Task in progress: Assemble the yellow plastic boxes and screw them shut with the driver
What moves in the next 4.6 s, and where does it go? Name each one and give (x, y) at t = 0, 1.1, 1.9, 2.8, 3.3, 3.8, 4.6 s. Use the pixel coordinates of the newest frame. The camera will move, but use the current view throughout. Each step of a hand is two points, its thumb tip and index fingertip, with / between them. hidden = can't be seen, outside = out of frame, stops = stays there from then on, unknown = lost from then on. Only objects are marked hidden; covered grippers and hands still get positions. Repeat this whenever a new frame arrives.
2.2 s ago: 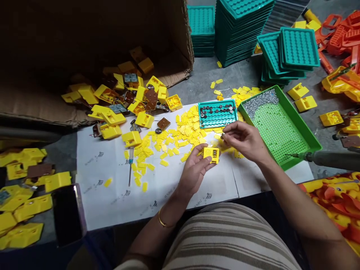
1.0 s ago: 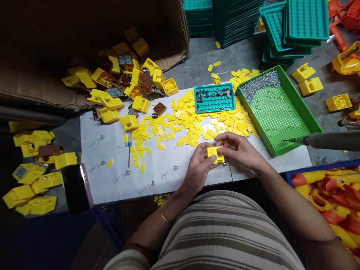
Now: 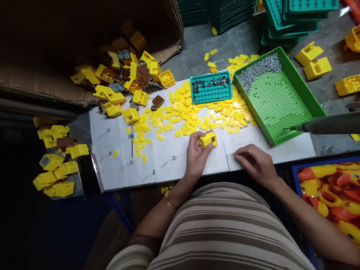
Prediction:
yellow plastic box: (209, 140) (217, 149) (205, 147) (211, 148) (203, 145) (209, 147) (215, 151)
left hand: (215, 145)/(207, 138) (217, 149)/(218, 140) (203, 146)/(204, 137) (210, 147)/(212, 138) (202, 144)/(204, 136) (207, 145)/(209, 137) (216, 150)/(217, 141)
right hand: (238, 158)/(236, 158) (222, 149)/(221, 149) (221, 143)/(219, 141) (213, 147)/(215, 148) (225, 150)/(222, 147) (226, 151)/(223, 145) (216, 152)/(221, 145)

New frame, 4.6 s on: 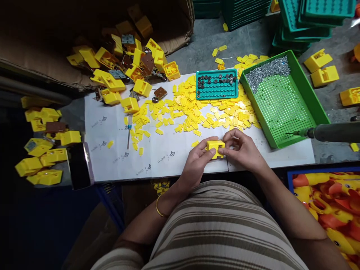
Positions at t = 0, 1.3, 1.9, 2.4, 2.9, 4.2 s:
yellow plastic box: (216, 149) (211, 146) (219, 147) (216, 145) (245, 148) (256, 147)
grey electric screwdriver: (336, 133) (336, 133) (336, 133) (336, 133) outside outside
small flat yellow cover: hidden (229, 126) (218, 144) (217, 143) (245, 146) (256, 145)
left hand: (218, 149)/(219, 140) (212, 147)/(209, 134) (215, 144)/(217, 138) (218, 142)/(216, 137) (250, 147)/(245, 142) (261, 145)/(260, 143)
right hand: (217, 150)/(222, 144) (228, 127)/(224, 127) (220, 145)/(221, 144) (246, 152)/(239, 138) (357, 121)/(354, 98) outside

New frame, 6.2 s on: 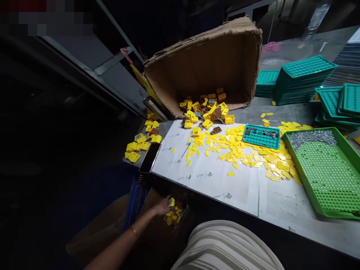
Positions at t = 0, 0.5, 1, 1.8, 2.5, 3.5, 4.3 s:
yellow plastic box: (196, 132) (197, 131) (208, 138) (250, 193) (251, 193) (241, 195) (245, 191)
small brown and green circuit board: hidden hidden (221, 136) (261, 185) (259, 180) (253, 180) (259, 179)
small round metal speaker: hidden hidden (230, 143) (247, 168) (263, 190) (266, 186) (253, 191)
left hand: (180, 211)/(178, 209) (206, 135)/(199, 126) (210, 129)/(216, 136) (252, 180)/(264, 190) (251, 182)/(259, 185) (245, 178)/(259, 194) (245, 174)/(259, 187)

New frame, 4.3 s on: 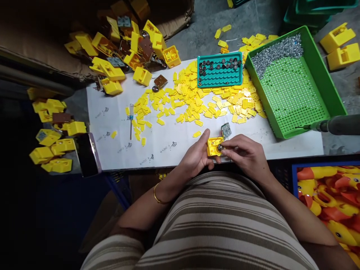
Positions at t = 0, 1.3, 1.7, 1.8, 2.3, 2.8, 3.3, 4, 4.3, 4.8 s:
yellow plastic box: (215, 146) (215, 140) (215, 142) (215, 143) (217, 145) (216, 144) (212, 145) (212, 141) (211, 139) (215, 144)
small brown and green circuit board: (226, 130) (211, 122) (217, 119) (220, 125) (223, 129) (225, 130) (218, 128) (222, 132) hidden hidden
small round metal speaker: (220, 148) (231, 127) (219, 144) (219, 145) (222, 149) (220, 149) (215, 149) (215, 144) (215, 142) (219, 147)
left hand: (209, 131)/(227, 139) (208, 129)/(223, 123) (211, 131)/(225, 124) (212, 132)/(227, 128) (218, 135)/(226, 136) (216, 154)/(222, 137) (223, 149)/(216, 139) (218, 143)/(216, 134) (208, 144)/(214, 130) (215, 152)/(218, 134)
right hand: (222, 151)/(220, 145) (231, 127)/(232, 125) (220, 144)/(218, 142) (221, 146)/(218, 144) (225, 150)/(222, 150) (222, 151)/(224, 152) (236, 129)/(235, 116) (223, 136)/(223, 134) (220, 151)/(214, 149) (225, 163)/(217, 162)

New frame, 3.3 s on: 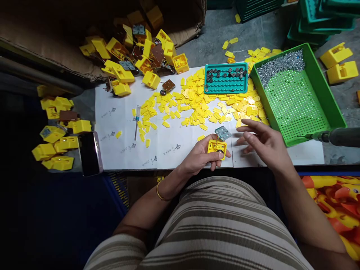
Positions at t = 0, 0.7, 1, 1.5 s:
small round metal speaker: (220, 154) (220, 149) (219, 146) (224, 152)
left hand: (228, 154)/(220, 143) (222, 148)/(220, 138) (212, 148)/(218, 134) (220, 156)/(222, 139)
right hand: (241, 134)/(239, 122) (228, 141)/(228, 139) (224, 155)/(219, 154) (229, 168)/(222, 166)

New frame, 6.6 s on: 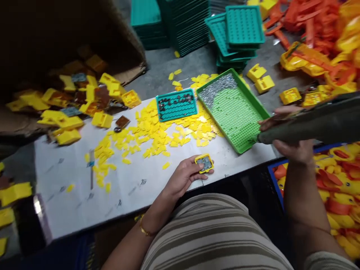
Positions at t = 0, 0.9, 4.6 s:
yellow plastic box: (204, 164) (223, 159) (125, 234)
small brown and green circuit board: (205, 163) (224, 159) (125, 234)
left hand: (208, 165)/(209, 159) (228, 160)/(228, 158) (123, 235)/(130, 222)

